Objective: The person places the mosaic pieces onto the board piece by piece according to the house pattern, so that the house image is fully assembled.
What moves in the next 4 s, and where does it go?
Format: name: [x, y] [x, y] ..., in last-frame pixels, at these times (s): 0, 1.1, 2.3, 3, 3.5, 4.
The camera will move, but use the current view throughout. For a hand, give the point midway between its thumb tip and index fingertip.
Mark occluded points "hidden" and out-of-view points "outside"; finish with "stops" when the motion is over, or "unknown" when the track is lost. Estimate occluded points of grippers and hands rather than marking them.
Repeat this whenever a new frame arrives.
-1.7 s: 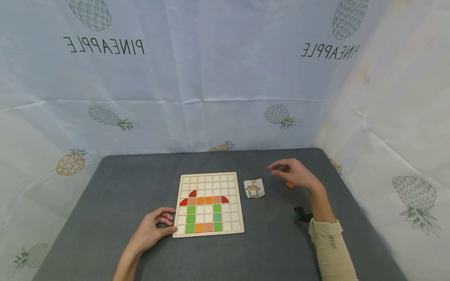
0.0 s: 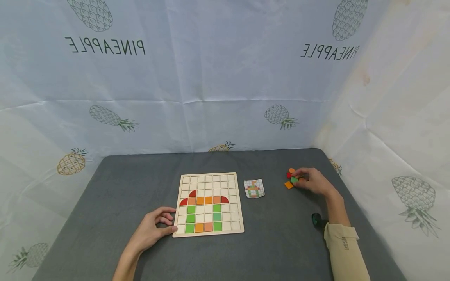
teal square tile: [295, 180] [236, 178] [201, 192] stops
right hand: [294, 182] [234, 181] [197, 195] [199, 194] [223, 183] [267, 173]

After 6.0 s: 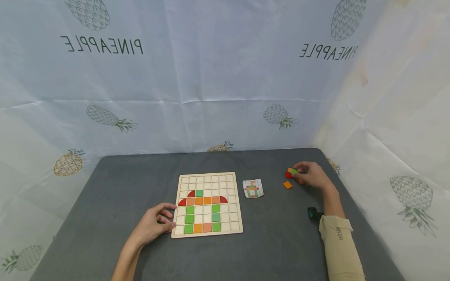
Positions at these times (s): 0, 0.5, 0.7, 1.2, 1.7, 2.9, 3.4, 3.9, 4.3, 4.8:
bright green square tile: [294, 172] [265, 167] [247, 172] [217, 181] [209, 191] stops
right hand: [294, 173] [264, 171] [246, 175] [215, 183] [206, 195] [215, 190] [245, 183] [274, 181] [282, 185] [287, 179]

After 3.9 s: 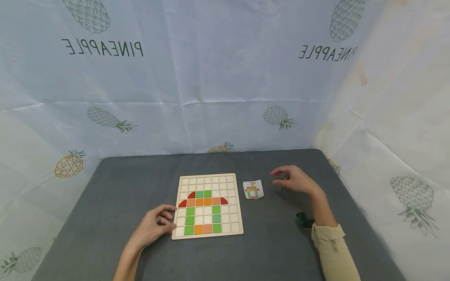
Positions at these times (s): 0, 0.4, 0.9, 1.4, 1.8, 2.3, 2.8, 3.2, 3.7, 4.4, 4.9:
red quarter-circle tile: [289, 176] [289, 176] [289, 176] [289, 175] [289, 176] [288, 176] [266, 172] [240, 179] [219, 189] [215, 194] [215, 194]
right hand: [274, 182] [283, 186] [288, 180] [288, 178] [289, 179] [287, 178] [265, 175] [237, 182] [215, 194] [213, 197] [223, 193]

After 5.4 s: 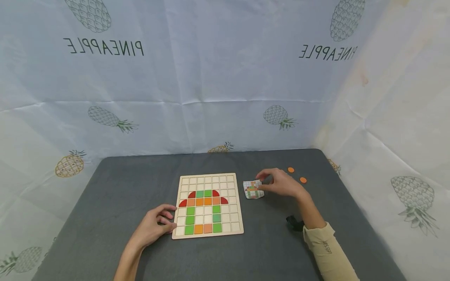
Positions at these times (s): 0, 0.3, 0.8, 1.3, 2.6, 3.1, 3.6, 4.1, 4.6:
orange square tile: [288, 186] [288, 186] [288, 186] [287, 186] [246, 178] [220, 180] [210, 184] stops
right hand: [258, 186] [275, 186] [285, 190] [286, 189] [244, 181] [218, 183] [207, 188] [206, 188] [211, 183]

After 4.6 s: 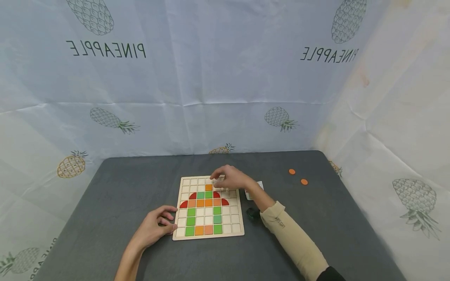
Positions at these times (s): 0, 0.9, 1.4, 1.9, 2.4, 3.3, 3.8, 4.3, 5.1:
orange round tile: [292, 172] [292, 172] [292, 172] [292, 171] [289, 171] [262, 163] [234, 167] [214, 176] [209, 180]
right hand: [212, 184] [273, 165] [291, 170] [292, 173] [289, 172] [261, 165] [232, 169] [210, 179] [206, 182]

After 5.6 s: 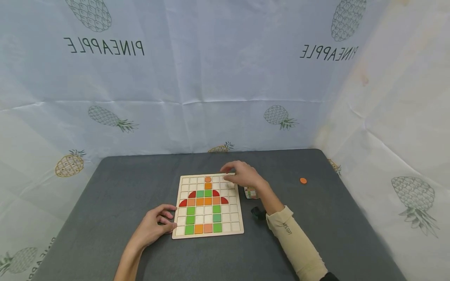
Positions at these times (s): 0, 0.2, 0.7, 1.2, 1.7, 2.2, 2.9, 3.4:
orange round tile: [303, 180] [303, 180] [303, 181] [304, 181] [302, 182] [301, 182] [258, 172] [228, 174]
right hand: [222, 176] [239, 173] [285, 170] [302, 182] [301, 184] [300, 182] [256, 174] [226, 176]

